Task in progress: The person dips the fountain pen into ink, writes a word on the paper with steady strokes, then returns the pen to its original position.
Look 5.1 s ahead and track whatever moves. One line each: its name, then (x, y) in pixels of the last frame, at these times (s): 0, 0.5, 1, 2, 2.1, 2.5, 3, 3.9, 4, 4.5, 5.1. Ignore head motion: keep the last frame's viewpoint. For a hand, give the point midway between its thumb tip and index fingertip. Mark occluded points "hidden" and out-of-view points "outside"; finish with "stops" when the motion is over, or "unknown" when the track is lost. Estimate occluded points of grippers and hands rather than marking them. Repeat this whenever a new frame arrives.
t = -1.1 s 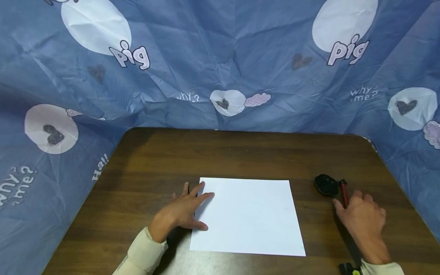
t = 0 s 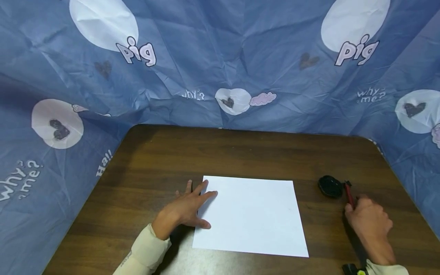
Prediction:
red fountain pen: (350, 197) (355, 191) (364, 186) (357, 181) (358, 182) (360, 186) (359, 185) (361, 194) (358, 193) (353, 197) (347, 195)
right hand: (345, 200) (349, 194) (357, 185) (346, 175) (347, 175) (350, 178) (347, 176) (343, 180) (339, 178) (335, 182) (327, 183)

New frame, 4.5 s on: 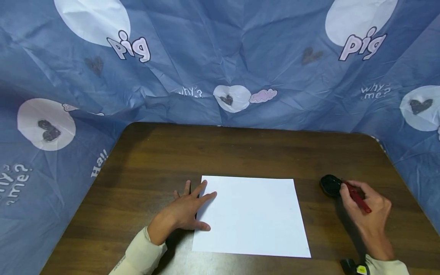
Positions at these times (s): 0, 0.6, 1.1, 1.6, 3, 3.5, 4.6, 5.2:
red fountain pen: (357, 198) (350, 196) (347, 193) (347, 193) (334, 186) (307, 182) (268, 185) (250, 188)
right hand: (338, 182) (330, 183) (328, 185) (328, 184) (313, 173) (289, 171) (251, 176) (233, 185)

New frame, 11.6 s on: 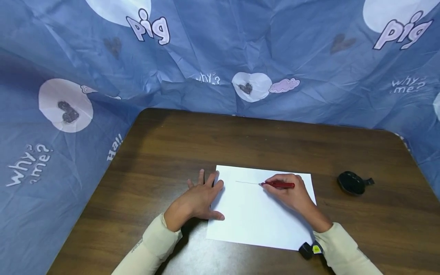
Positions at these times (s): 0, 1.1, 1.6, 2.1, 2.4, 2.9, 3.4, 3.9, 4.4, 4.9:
red fountain pen: (278, 185) (292, 186) (297, 188) (301, 189) (302, 189) (303, 188) (284, 184) (279, 181) stops
right hand: (260, 182) (272, 183) (277, 183) (280, 184) (282, 184) (282, 182) (268, 179) (263, 177) stops

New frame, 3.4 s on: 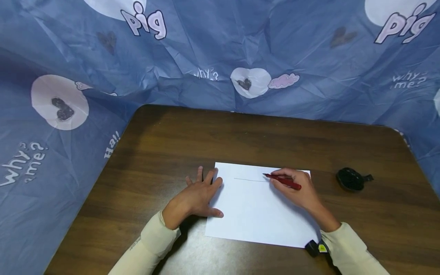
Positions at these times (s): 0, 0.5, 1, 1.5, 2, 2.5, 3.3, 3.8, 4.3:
right hand: (267, 176) (262, 174) (262, 174) (262, 174) (262, 175) (262, 175) (262, 176) (261, 177) (259, 180)

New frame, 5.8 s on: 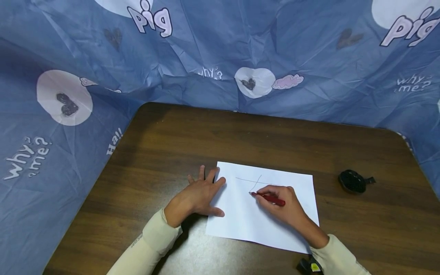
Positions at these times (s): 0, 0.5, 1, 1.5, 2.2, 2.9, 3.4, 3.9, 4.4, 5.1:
red fountain pen: (269, 199) (260, 205) (258, 205) (274, 191) (275, 191) (278, 195) (283, 203) (289, 211) (298, 217) (297, 217)
right hand: (253, 193) (243, 199) (242, 200) (259, 183) (259, 183) (262, 188) (266, 194) (272, 201) (278, 207) (279, 205)

